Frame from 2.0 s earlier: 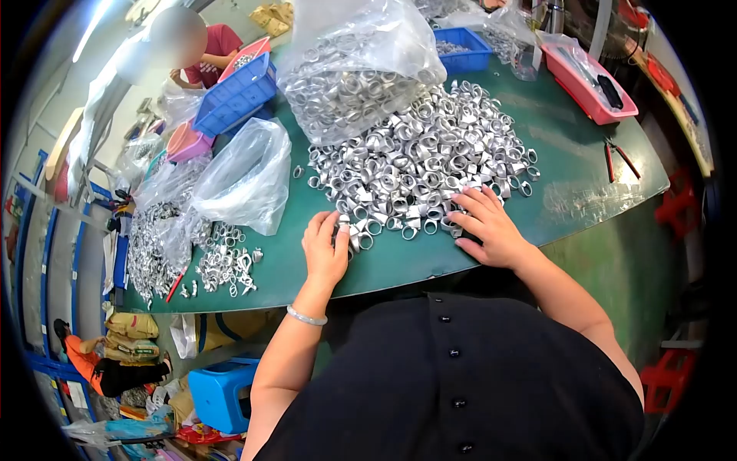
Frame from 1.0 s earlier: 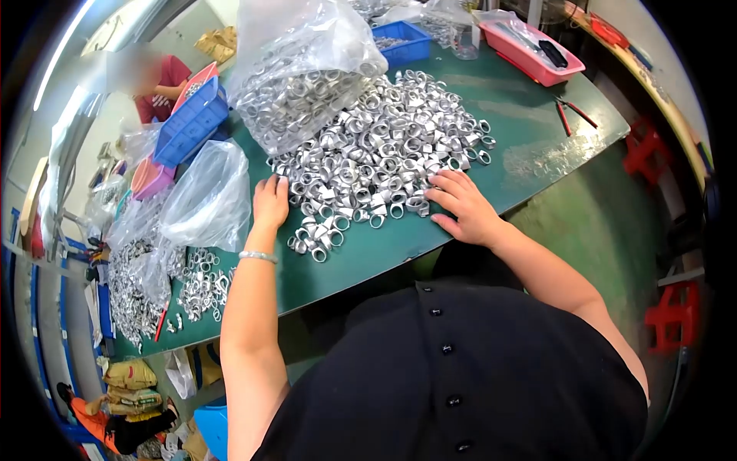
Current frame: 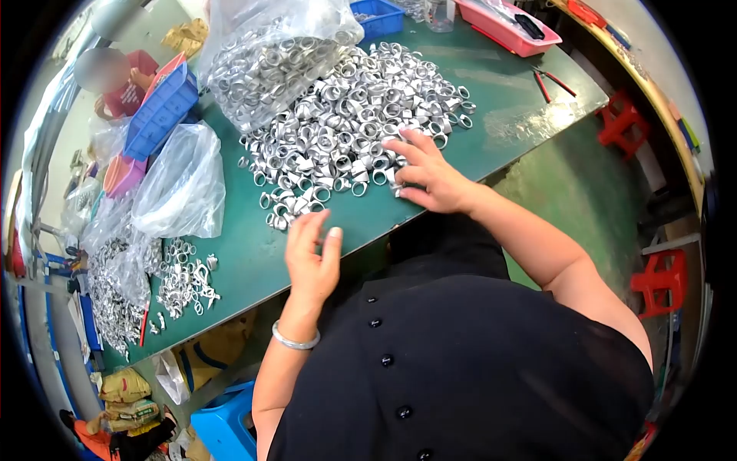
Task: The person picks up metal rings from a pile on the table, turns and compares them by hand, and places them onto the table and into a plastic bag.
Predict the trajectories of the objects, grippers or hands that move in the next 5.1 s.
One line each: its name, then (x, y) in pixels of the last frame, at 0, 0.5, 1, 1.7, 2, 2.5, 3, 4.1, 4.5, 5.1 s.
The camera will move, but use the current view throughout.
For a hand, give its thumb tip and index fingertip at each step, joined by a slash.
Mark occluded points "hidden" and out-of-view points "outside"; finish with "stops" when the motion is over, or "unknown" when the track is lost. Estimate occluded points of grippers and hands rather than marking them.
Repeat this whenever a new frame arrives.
silver metal ring: hidden (336, 191) (328, 180) (317, 181) (316, 181) (315, 176) (305, 185) hidden hidden hidden
silver metal ring: (398, 191) (351, 186) (344, 175) (329, 170) (328, 167) (338, 156) (335, 162) hidden hidden hidden
silver metal ring: hidden hidden hidden hidden hidden hidden hidden (313, 204) (315, 205) (329, 215)
left hand: (335, 232)/(325, 211) (347, 198)/(337, 175) (340, 187)/(326, 167) (329, 187)/(314, 166) (327, 187)/(313, 165) (307, 180)/(310, 161) (295, 184)/(310, 168) (311, 204)/(307, 196) (321, 214)/(319, 212) (340, 219)/(320, 215)
right hand: (406, 194)/(403, 182) (363, 196)/(355, 186) (356, 170)/(345, 169) (342, 165)/(337, 165) (339, 167)/(333, 152) (345, 168)/(331, 128) (340, 175)/(325, 130) (352, 183)/(348, 179) (349, 187)/(346, 182) (356, 190)/(335, 161)

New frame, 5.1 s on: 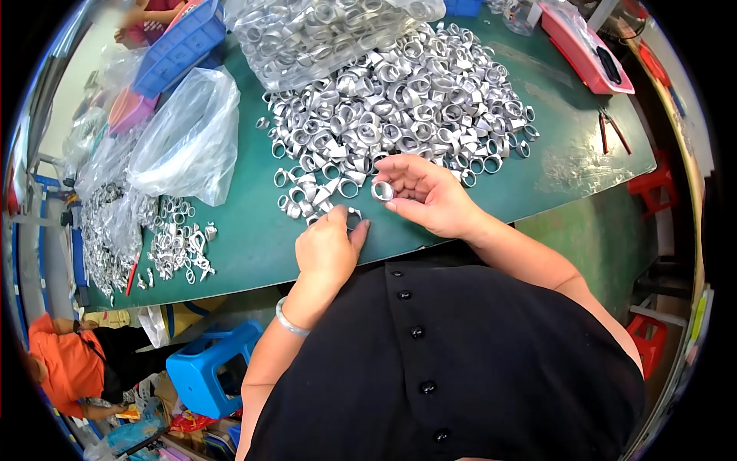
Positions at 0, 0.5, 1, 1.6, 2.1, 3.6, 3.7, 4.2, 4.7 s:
silver metal ring: hidden hidden hidden (335, 232) (333, 235) (266, 240) (241, 230) hidden hidden
silver metal ring: (352, 218) (352, 201) (353, 201) (341, 193) (334, 207) (272, 220) (245, 209) hidden hidden
silver metal ring: (382, 191) (386, 193) (385, 188) (385, 177) (366, 190) hidden hidden hidden hidden
left hand: (364, 224)/(342, 215) (359, 211)/(356, 185) (360, 212)/(354, 182) (324, 194)/(347, 179) (312, 202)/(342, 188) (234, 207)/(270, 184) (216, 196)/(243, 179) (196, 110)/(193, 119) (298, 203)/(293, 189)
right hand: (393, 207)/(377, 165) (393, 207)/(376, 184) (385, 202)/(374, 157) (397, 164)/(373, 166) (371, 186)/(357, 167) (361, 190)/(347, 184) (360, 194)/(347, 185) (319, 225)/(305, 206) (318, 224)/(314, 215)

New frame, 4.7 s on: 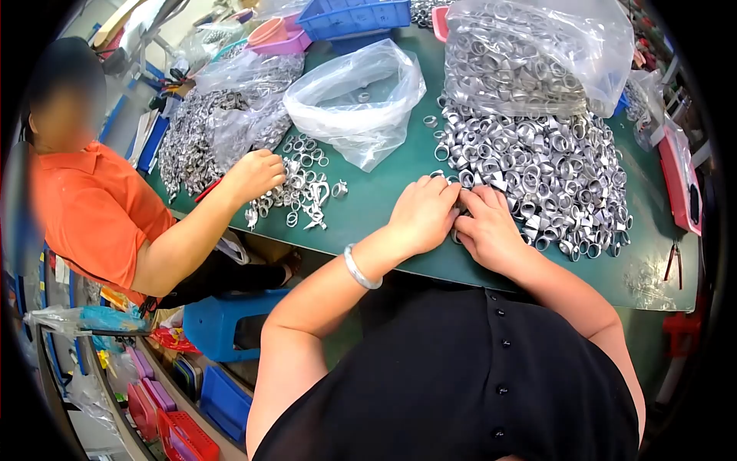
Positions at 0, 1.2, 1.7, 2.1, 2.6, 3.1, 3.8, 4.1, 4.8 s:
silver metal ring: hidden (471, 226) (477, 224) (483, 220) (480, 217) (479, 216) (447, 199) (346, 70) hidden
silver metal ring: hidden (491, 227) (501, 225) (511, 218) (511, 218) (510, 220) hidden hidden hidden
left hand: (456, 209)/(456, 195) (473, 240)/(469, 200) (480, 240)/(482, 211) (479, 226)/(486, 206) (474, 223)/(484, 199) (479, 231)/(479, 194) (444, 187)/(452, 183) (352, 68)/(348, 62) (472, 222)/(473, 214)
right hand: (463, 235)/(463, 225) (490, 241)/(496, 199) (498, 240)/(501, 207) (522, 219)/(511, 203) (521, 225)/(507, 195) (507, 236)/(515, 183) (500, 215)/(501, 185) (483, 229)/(486, 206) (498, 228)/(499, 221)

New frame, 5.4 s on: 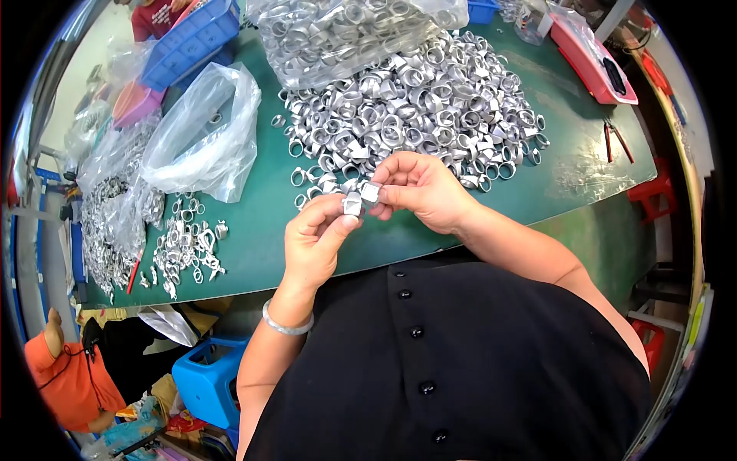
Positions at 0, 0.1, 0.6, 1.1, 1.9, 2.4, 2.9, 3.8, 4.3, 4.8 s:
silver metal ring: (352, 204) (351, 203) (348, 198) (357, 218) (230, 171) hidden hidden hidden hidden hidden
silver metal ring: (370, 192) (370, 192) (379, 200) (371, 201) (231, 155) hidden hidden hidden hidden hidden
silver metal ring: hidden hidden hidden hidden hidden hidden (336, 186) (353, 187) (346, 189) (340, 188)
silver metal ring: hidden hidden hidden hidden hidden hidden (367, 182) (387, 177) (392, 173) (382, 173)
left hand: (353, 217)/(355, 206) (353, 216)/(356, 201) (332, 202)/(343, 179) (340, 201)/(358, 183) (214, 154)/(228, 142) (327, 185)/(325, 165) (331, 182)/(336, 182) (343, 183)/(357, 186) (328, 179)/(352, 181) (316, 176)/(349, 184)
right hand: (380, 190)/(374, 183) (380, 191)/(374, 184) (391, 189)/(380, 187) (380, 190)/(373, 180) (380, 188)/(373, 177) (371, 200)/(376, 194) (379, 197)/(380, 193) (398, 187)/(380, 160) (412, 169)/(384, 154) (397, 167)/(373, 156)

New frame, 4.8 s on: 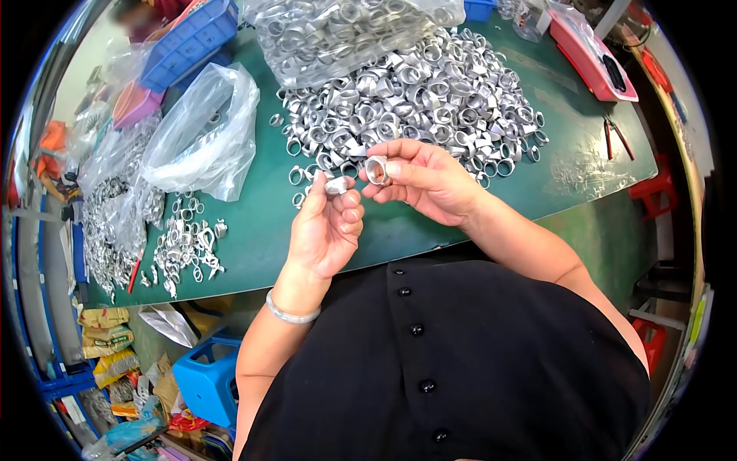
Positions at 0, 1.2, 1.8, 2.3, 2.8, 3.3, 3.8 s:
silver metal ring: hidden hidden (334, 182) (336, 201) (346, 203) (341, 190) (340, 187)
silver metal ring: hidden hidden (362, 190) (355, 194) (366, 197) (375, 186) (377, 187)
left hand: (312, 175)/(346, 182) (291, 166)/(281, 167) (336, 192)/(327, 187) (348, 219)/(333, 214) (355, 220)/(333, 205) (335, 202)/(338, 173) (324, 189)/(346, 178)
right hand: (393, 165)/(369, 154) (338, 209)/(347, 190) (368, 203)/(364, 184) (370, 208)/(357, 182) (378, 212)/(362, 186) (387, 184)/(366, 176) (393, 179)/(369, 181)

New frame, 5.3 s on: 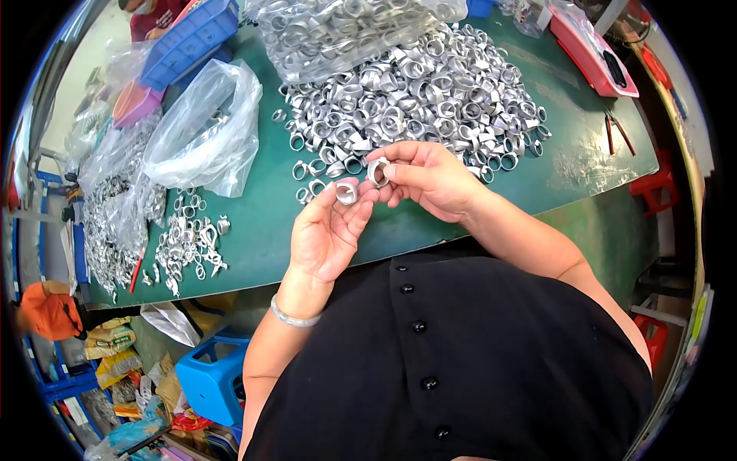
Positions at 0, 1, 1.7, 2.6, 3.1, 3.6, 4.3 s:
silver metal ring: (346, 192) (319, 200) hidden hidden hidden hidden hidden
silver metal ring: (379, 172) (320, 194) hidden hidden hidden hidden hidden
silver metal ring: hidden hidden hidden (317, 189) (343, 190) (352, 196) (343, 182)
silver metal ring: hidden hidden hidden (367, 186) (372, 189) (375, 185) (387, 167)
left hand: (327, 184)/(349, 182) (303, 181)/(322, 176) (309, 186)/(299, 171) (321, 197)/(309, 186) (348, 209)/(328, 173) (358, 209)/(348, 176) (327, 184)/(352, 169)
right hand: (387, 168)/(369, 159) (377, 178)/(359, 165) (340, 176)/(333, 168) (379, 203)/(379, 192) (382, 202)/(381, 193) (387, 204)/(387, 196) (404, 167)/(378, 154)

